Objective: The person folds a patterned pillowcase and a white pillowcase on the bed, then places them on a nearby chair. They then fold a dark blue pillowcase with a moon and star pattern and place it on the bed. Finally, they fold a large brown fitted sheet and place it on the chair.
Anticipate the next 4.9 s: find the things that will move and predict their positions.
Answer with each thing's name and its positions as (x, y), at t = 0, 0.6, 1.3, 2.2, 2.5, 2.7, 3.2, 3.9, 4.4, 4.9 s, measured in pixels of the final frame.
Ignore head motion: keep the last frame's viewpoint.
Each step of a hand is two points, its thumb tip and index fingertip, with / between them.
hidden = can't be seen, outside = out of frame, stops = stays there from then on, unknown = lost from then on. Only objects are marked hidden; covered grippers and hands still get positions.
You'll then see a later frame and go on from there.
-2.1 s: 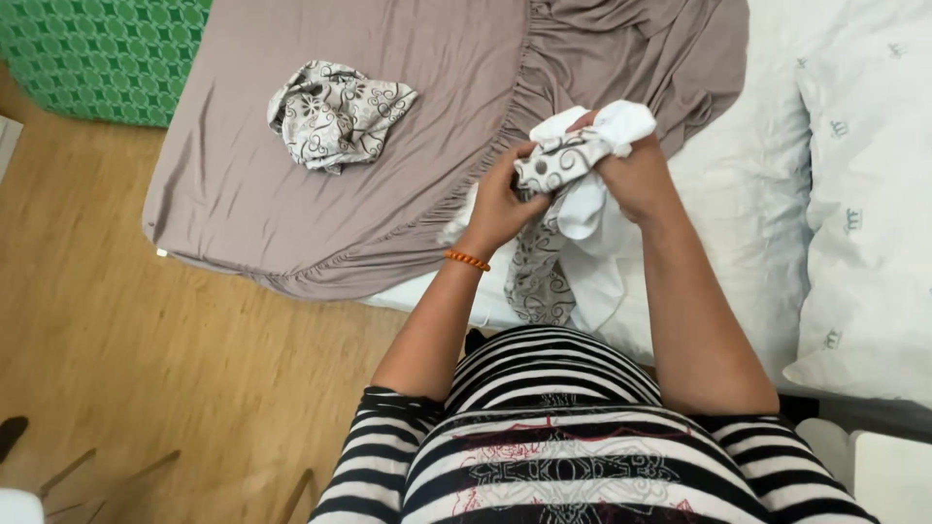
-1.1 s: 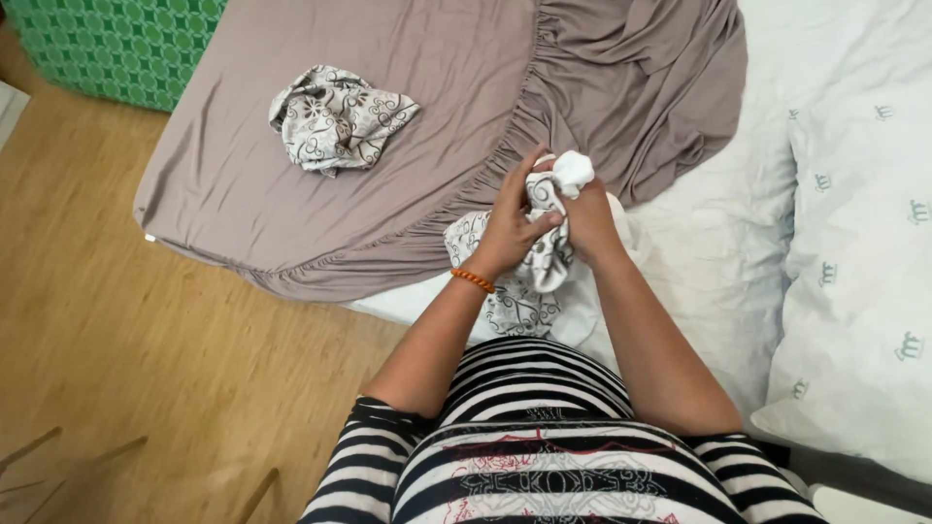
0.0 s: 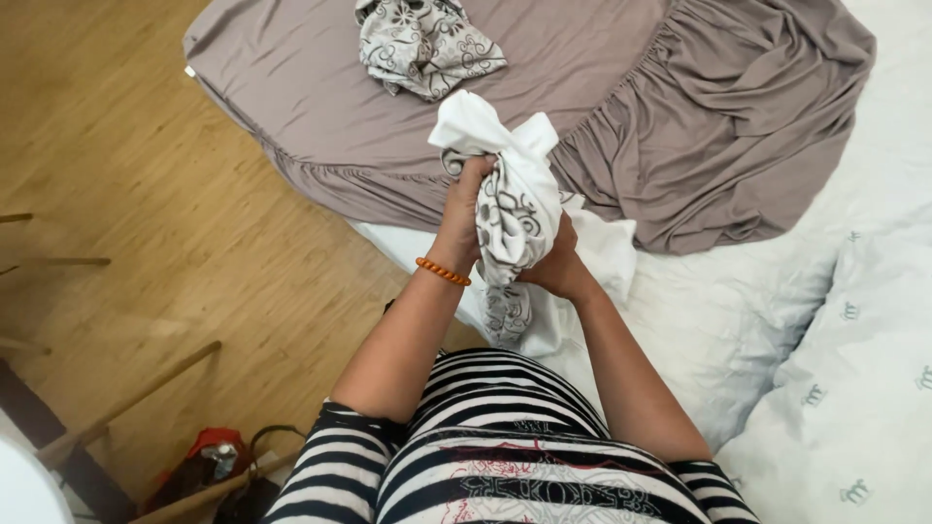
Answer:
bunch of white and patterned pillowcases: (521, 226) (464, 159) (451, 192) (503, 210) (497, 192) (488, 177) (472, 170) (476, 154) (536, 181) (629, 264)
patterned pillowcase: (425, 44) (425, 44) (425, 44) (425, 44) (425, 44) (425, 44) (426, 22) outside (459, 21) (561, 182)
left hand: (491, 160)/(508, 160) (351, 112)/(382, 105) (417, 174)/(417, 160) (468, 172)/(473, 167) (465, 150)/(470, 149) (457, 134)/(460, 119) (444, 133)/(441, 113) (523, 134)/(551, 124) (549, 138)/(565, 132) (552, 233)/(551, 220)
right hand: (507, 275)/(541, 204) (538, 161)/(545, 142) (390, 214)/(417, 144) (488, 175)/(510, 164) (480, 158)/(507, 150) (466, 142)/(488, 133) (433, 137)/(458, 129) (463, 155)/(510, 131) (539, 167)/(587, 156) (660, 225)/(709, 220)

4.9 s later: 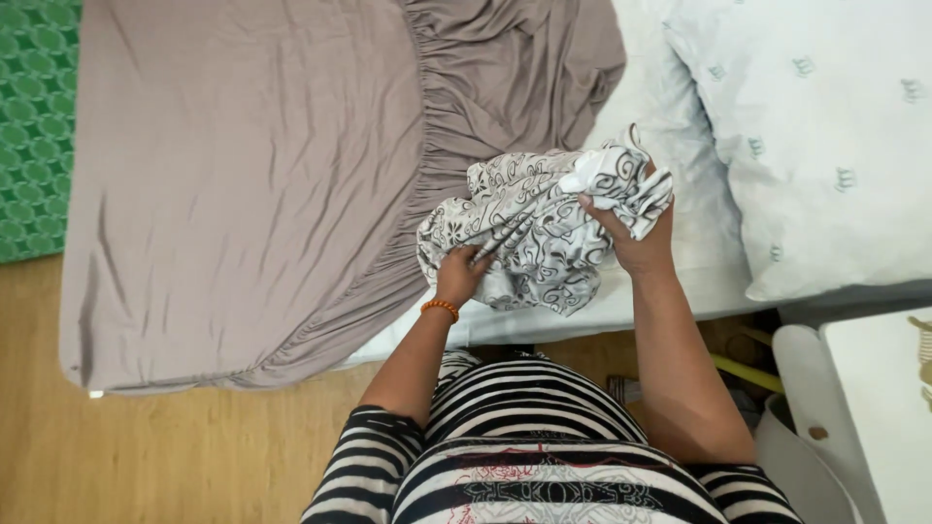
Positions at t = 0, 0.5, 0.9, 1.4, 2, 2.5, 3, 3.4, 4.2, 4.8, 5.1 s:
bunch of white and patterned pillowcases: (575, 233) (628, 219) (561, 240) (537, 246) (587, 187) (571, 227) (568, 239) (563, 231) (556, 229) (619, 216) (643, 224)
patterned pillowcase: (473, 233) (531, 216) (504, 189) (492, 185) (527, 108) hidden hidden hidden hidden hidden hidden
left hand: (492, 257)/(481, 248) (480, 152)/(490, 148) (458, 147)/(485, 144) (488, 144)/(521, 160) (453, 138)/(422, 100) (492, 168)/(472, 158) (534, 198)/(541, 186) (479, 170)/(482, 163) (557, 191)/(549, 165) (496, 192)/(516, 215) (541, 199)/(552, 211)
right hand: (581, 202)/(607, 165) (687, 186)/(732, 158) (571, 223)/(618, 170) (520, 263)/(526, 221) (617, 149)/(650, 113) (606, 209)/(622, 161) (568, 250)/(563, 190) (588, 215)/(595, 176) (554, 232)/(548, 199) (618, 222)/(635, 160) (667, 223)/(683, 169)

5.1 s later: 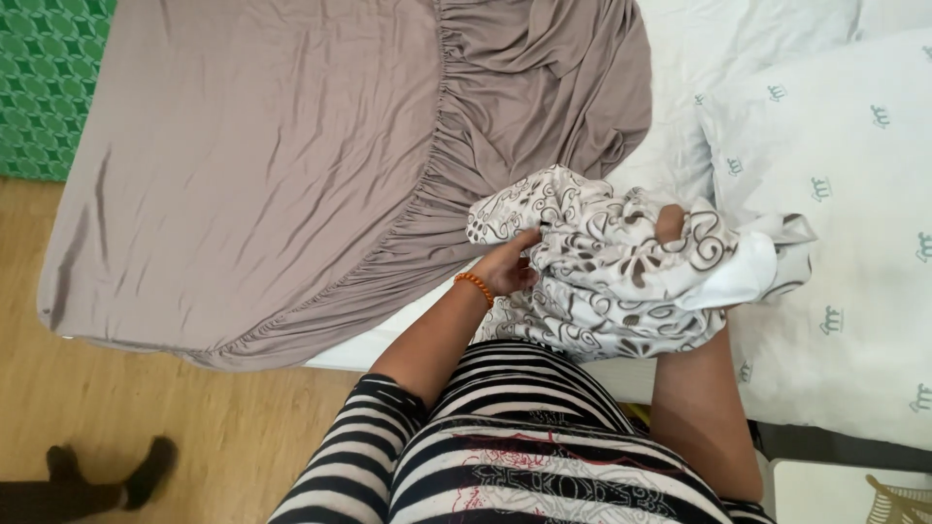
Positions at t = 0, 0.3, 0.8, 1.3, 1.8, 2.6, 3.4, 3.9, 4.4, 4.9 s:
bunch of white and patterned pillowcases: (626, 269) (599, 281) (599, 254) (600, 269) (557, 241) (542, 234) (527, 259) (518, 260) stops
left hand: (534, 227)/(543, 241) (543, 219)/(572, 245) (425, 148)/(436, 144) (512, 208)/(517, 185) (537, 227)/(545, 192) (461, 167)/(477, 172) (523, 215)/(529, 208) (484, 190)/(486, 184) (511, 237)/(539, 219) (514, 233)/(522, 226)
right hand: (648, 273)/(671, 224) (673, 278)/(692, 234) (684, 272)/(696, 234) (653, 259)/(667, 206) (583, 257)/(588, 231) (586, 250)/(599, 225) (522, 281)/(528, 241) (521, 277)/(527, 241) (518, 281)/(523, 252) (527, 271)/(530, 245)

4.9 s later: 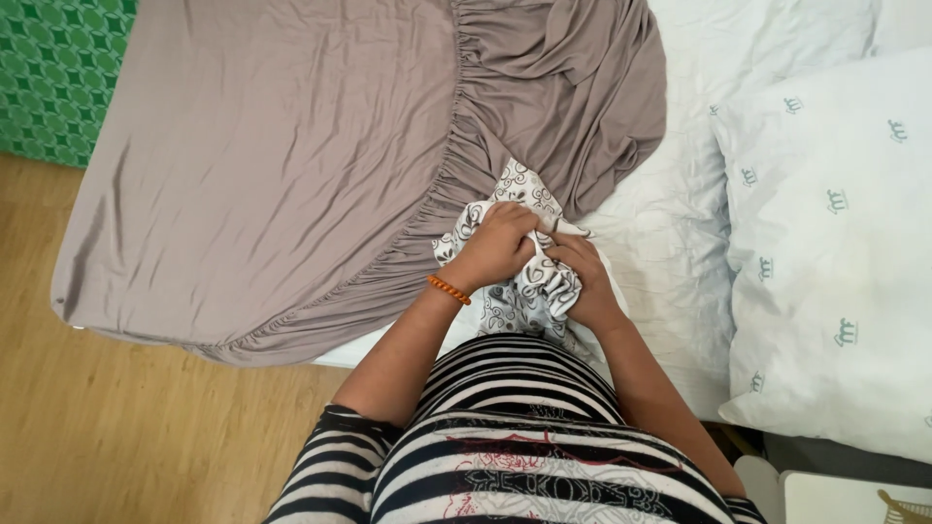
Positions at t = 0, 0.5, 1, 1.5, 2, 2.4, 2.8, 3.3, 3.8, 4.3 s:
bunch of white and patterned pillowcases: (536, 274) (537, 280) (537, 277) (547, 265) (597, 249) (575, 250) (552, 264) (577, 232) (538, 194) (522, 199)
left hand: (530, 240)/(538, 233) (547, 253)/(560, 241) (544, 255)/(533, 252) (522, 191)/(511, 204) (475, 205)/(465, 192) (519, 184)/(520, 187) (567, 210)/(566, 200) (472, 198)/(476, 193) (552, 204)/(534, 136) (549, 220)/(515, 161)
right hand: (541, 279)/(545, 253) (538, 290)/(543, 270) (544, 298)/(547, 265) (560, 277)/(574, 242) (673, 237)/(712, 210) (622, 249)/(648, 214) (560, 266)/(589, 189) (609, 211)/(630, 177) (509, 221)/(571, 112) (510, 274)/(516, 221)

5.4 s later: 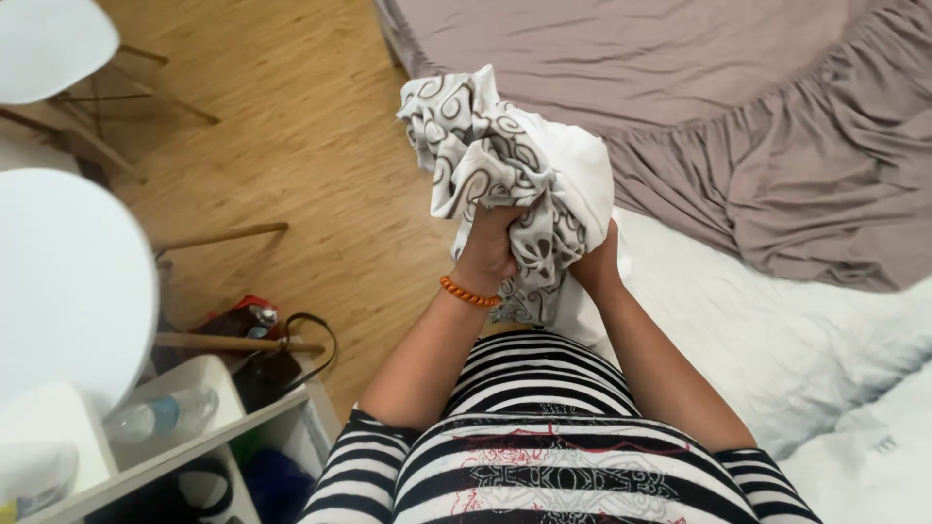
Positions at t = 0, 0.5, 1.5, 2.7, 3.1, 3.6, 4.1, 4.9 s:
bunch of white and patterned pillowcases: (524, 189) (387, 201) (302, 239) (220, 312) (240, 413) (287, 444) (283, 446) outside
left hand: (531, 201)/(533, 170) (360, 200)/(362, 175) (250, 250)/(237, 232) (127, 389)/(117, 383) (212, 515)/(203, 513) outside outside outside
right hand: (548, 224)/(558, 192) (425, 229)/(432, 199) (339, 236)/(327, 209) (196, 259)/(175, 248) (195, 371)/(169, 373) (230, 421)/(210, 423) (202, 448)/(187, 451) outside

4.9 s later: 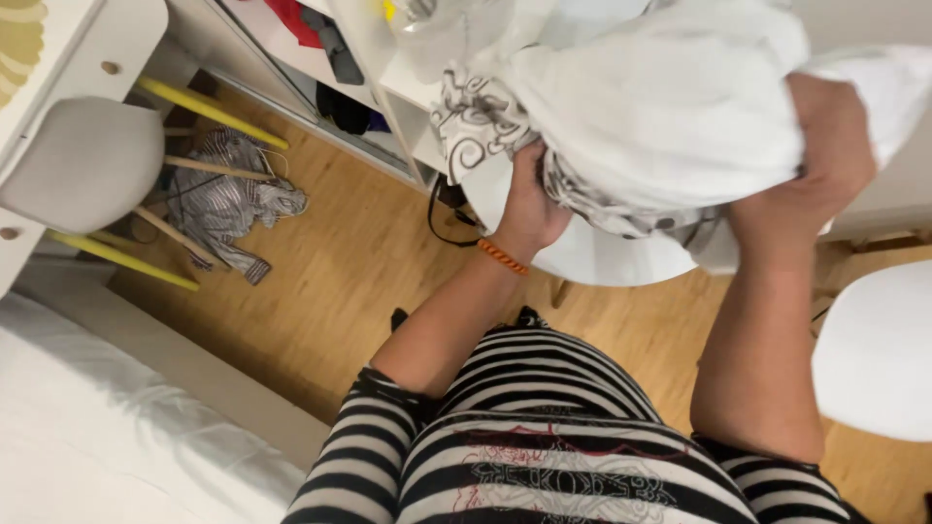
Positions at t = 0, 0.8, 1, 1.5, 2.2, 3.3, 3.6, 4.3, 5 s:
bunch of white and patterned pillowcases: (655, 124) (662, 160) (662, 160) (662, 160) (662, 160) (662, 160) hidden hidden hidden
left hand: (541, 140)/(581, 126) (564, 278)/(570, 215) (561, 292)/(559, 233) (569, 305)/(562, 246) (607, 347)/(588, 302) (465, 421)/(413, 410) (426, 372)/(370, 360) (360, 311)/(301, 320) (246, 272)/(194, 273)
right hand: (728, 118)/(759, 100) (609, 284)/(593, 211) (611, 295)/(583, 226) (615, 303)/(582, 235) (632, 341)/(626, 290) (478, 425)/(434, 410) (430, 366)/(383, 352) (374, 302)/(331, 290) (251, 258)/(222, 245)

